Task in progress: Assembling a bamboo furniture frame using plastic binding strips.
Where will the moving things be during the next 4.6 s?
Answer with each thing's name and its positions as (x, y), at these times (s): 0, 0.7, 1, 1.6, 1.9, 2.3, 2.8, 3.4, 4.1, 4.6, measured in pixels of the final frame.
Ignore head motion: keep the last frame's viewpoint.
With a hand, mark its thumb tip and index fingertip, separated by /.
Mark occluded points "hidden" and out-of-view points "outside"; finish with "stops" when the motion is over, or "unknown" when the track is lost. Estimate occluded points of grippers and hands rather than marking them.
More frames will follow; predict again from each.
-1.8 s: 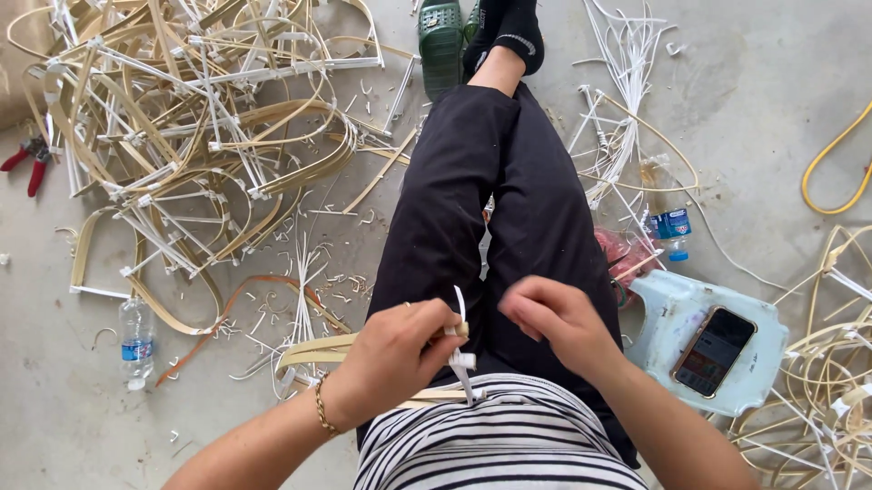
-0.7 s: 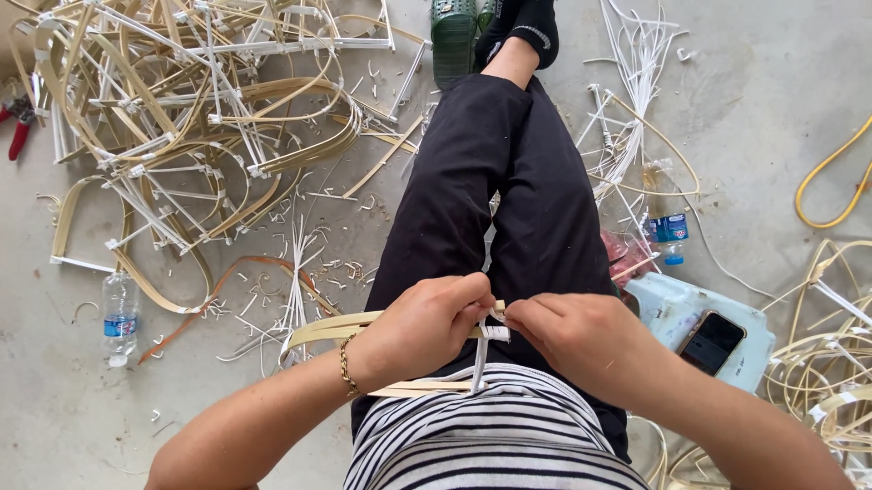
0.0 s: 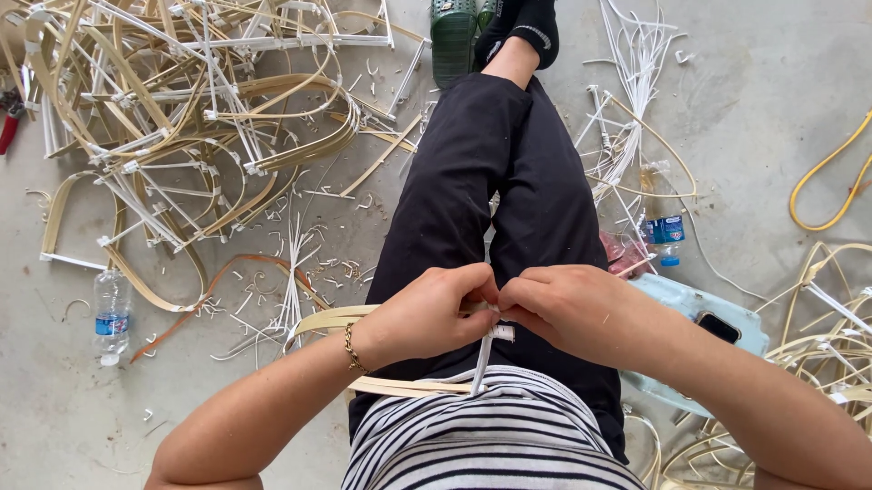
U-shaped bamboo frame with thick white-wrapped crossbars: (392, 351) (399, 346) (399, 344) (401, 346) (399, 347) (397, 347) (407, 352) (427, 336) (421, 297) (432, 265)
left hand: (494, 317)/(490, 306) (498, 308)/(484, 296) (496, 311)/(483, 299) (491, 320)/(479, 306) (489, 328)/(477, 313) (479, 321)/(478, 306) (480, 322)/(488, 317) (489, 269)/(497, 252) (517, 218)/(526, 205) (515, 202)/(528, 182)
right hand: (509, 322)/(513, 307) (519, 310)/(506, 296) (516, 304)/(503, 294) (509, 311)/(497, 305) (503, 322)/(496, 313) (506, 309)/(494, 301) (513, 318)/(495, 305) (512, 273)/(502, 254) unknown

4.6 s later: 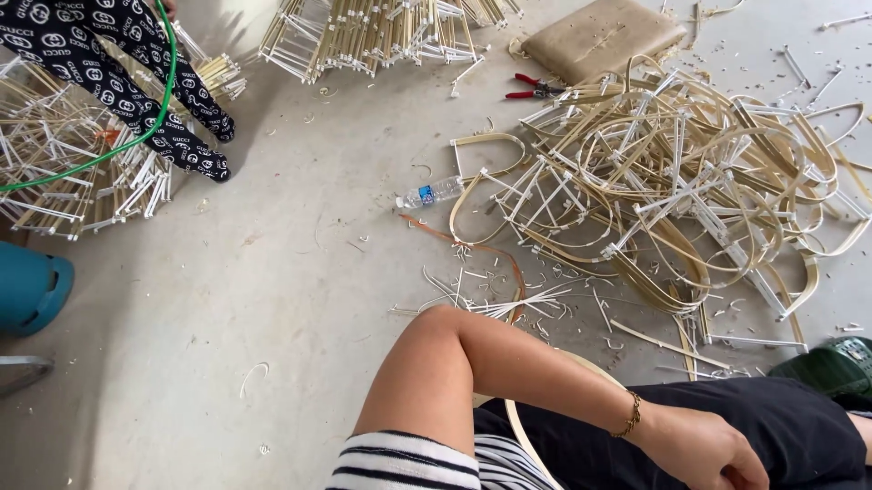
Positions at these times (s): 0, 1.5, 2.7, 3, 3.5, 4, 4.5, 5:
U-shaped bamboo frame with thick white-wrapped crossbars: (572, 422) (569, 436) (554, 437) (553, 439) (556, 443) (575, 444) (694, 477) (651, 476)
left hand: outside (640, 489)/outside outside outside outside outside (715, 362)/(709, 374) (683, 377)/(706, 370)

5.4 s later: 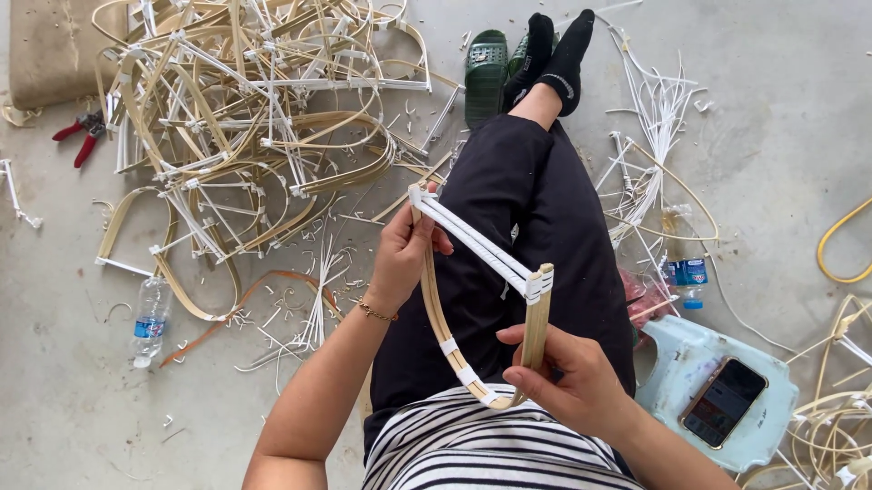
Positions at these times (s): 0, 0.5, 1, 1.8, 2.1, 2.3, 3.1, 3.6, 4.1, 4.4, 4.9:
U-shaped bamboo frame with thick white-wrapped crossbars: (477, 302) (498, 279) (539, 298) (507, 280) (535, 292) (500, 307) (474, 259) (517, 270) (631, 305) (630, 308) (568, 260)
left hand: (431, 214)/(438, 186) (431, 221)/(432, 188) (486, 313)/(488, 249) (455, 261)/(460, 231) (470, 279)/(472, 252) (488, 284)/(489, 269) (484, 277)/(493, 277) (472, 268)/(481, 260) (551, 353)/(554, 319) (560, 353)/(564, 317) (472, 262)/(471, 245)
right hand: (510, 374)/(504, 337) (547, 324)/(545, 294) (571, 295)/(556, 298) (603, 313)/(606, 278) (622, 320)/(615, 286) (596, 332)/(598, 298) (538, 333)/(553, 314) (556, 339)/(563, 302) (597, 263)/(580, 252) (593, 270)/(575, 261) (617, 296)/(608, 292)

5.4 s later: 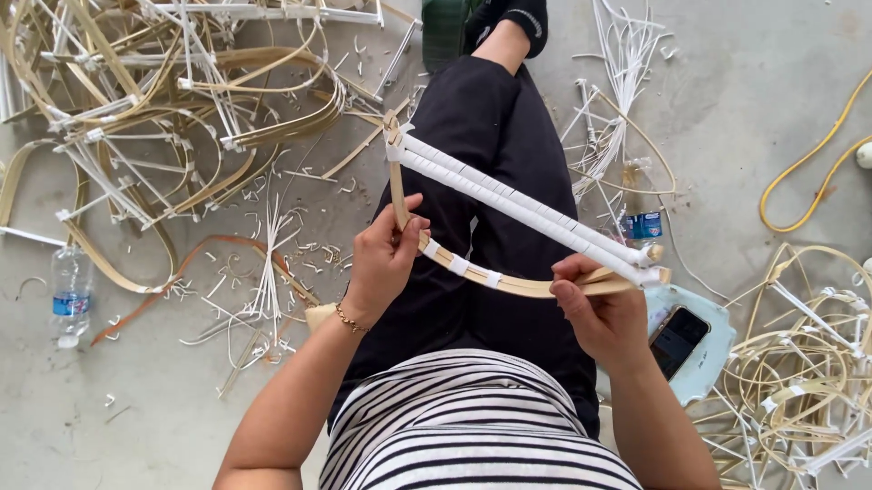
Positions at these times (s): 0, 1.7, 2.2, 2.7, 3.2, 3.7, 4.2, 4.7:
U-shaped bamboo frame with thin white crossbar: hidden (776, 394) (722, 250) (455, 254) (499, 269) (449, 216) (467, 281) (485, 264)
right hand: (561, 288)/(559, 271) (707, 390)/(723, 402) (629, 313)/(627, 306) (550, 283)/(579, 244) (572, 261)/(617, 208) (537, 287)/(543, 259) (516, 400)/(520, 379) (552, 341)/(546, 330)

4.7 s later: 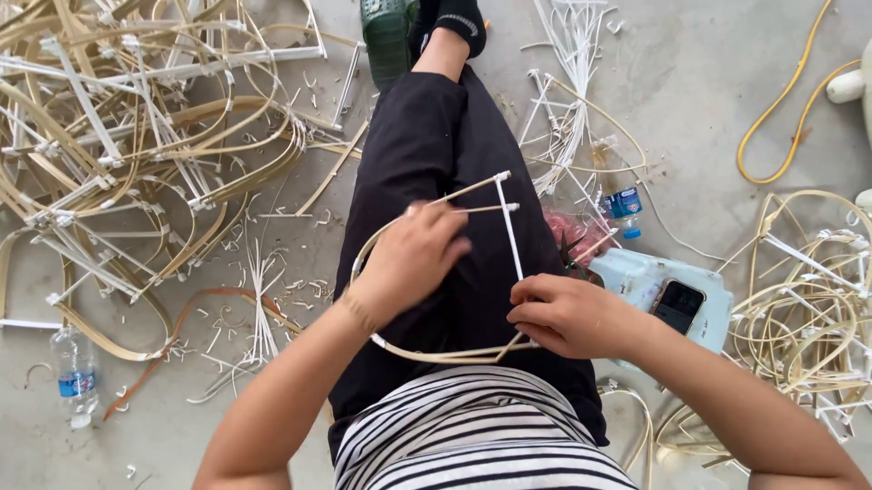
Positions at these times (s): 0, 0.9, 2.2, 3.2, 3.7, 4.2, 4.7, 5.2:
U-shaped bamboo frame with thin white crossbar: (443, 272) (437, 331) (407, 164) (383, 175) (390, 184) (372, 179) (359, 200) (366, 184)
green-handled scissors: (572, 250) (572, 250) (599, 226) (483, 324) (482, 319) (474, 343) (455, 344) (464, 338)
thin white crossbar rod: (515, 259) (595, 380) (575, 169) hidden hidden hidden hidden hidden
left hand: (470, 253)/(464, 226) (439, 306)/(442, 284) (433, 275)/(441, 259) (414, 236)/(448, 208) (433, 259)/(463, 230) (401, 213)/(412, 153) (391, 240)/(403, 182) (401, 256)/(424, 205)
right hand: (522, 333)/(515, 323) (598, 320)/(609, 316) (576, 250)/(607, 224) (507, 299)/(461, 334) (500, 294)/(491, 337) (500, 318)/(447, 337) (478, 311)/(434, 331) (480, 298)/(470, 340)

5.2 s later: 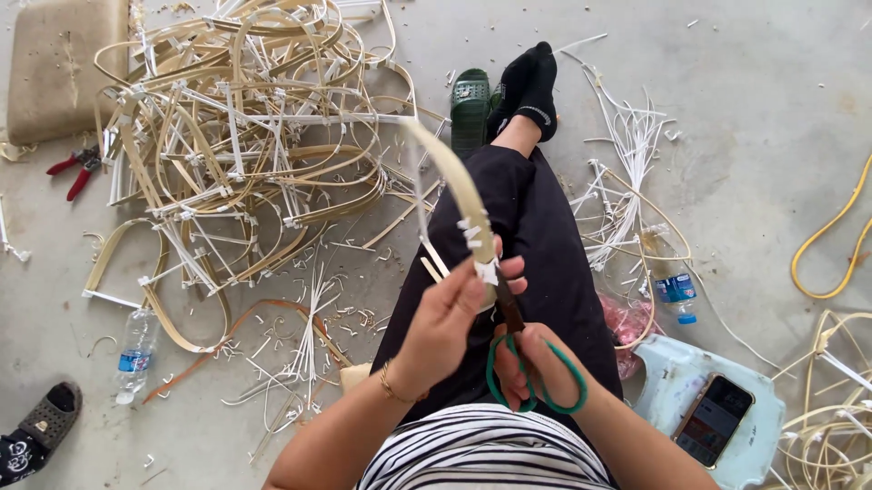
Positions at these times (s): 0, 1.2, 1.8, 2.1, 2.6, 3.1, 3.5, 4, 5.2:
U-shaped bamboo frame with thin white crossbar: (456, 218) (475, 231) (496, 206) (533, 232) (496, 256) (513, 256) (565, 269) (489, 337) (476, 345)
green-handled scissors: (523, 343) (519, 346) (622, 290) hidden hidden hidden hidden hidden (609, 318)
single curved bamboo strip: hidden hidden hidden hidden (461, 264) (506, 236) (586, 243) (792, 253) hidden
left hand: (473, 277)/(497, 243) (471, 247)/(503, 220) (457, 222)/(473, 213) (486, 231)/(498, 241) (409, 180)/(405, 159) (493, 256)/(497, 188) (494, 233)/(508, 271) (462, 369)/(440, 363) (402, 113)/(389, 91)
right hand: (533, 331)/(514, 376) (529, 340)/(495, 357) (608, 294)/(638, 283) (628, 242)/(642, 215) (566, 273)/(561, 268) (612, 249)/(584, 259) (683, 250)/(665, 245) outside/(837, 271) (668, 295)/(661, 282)

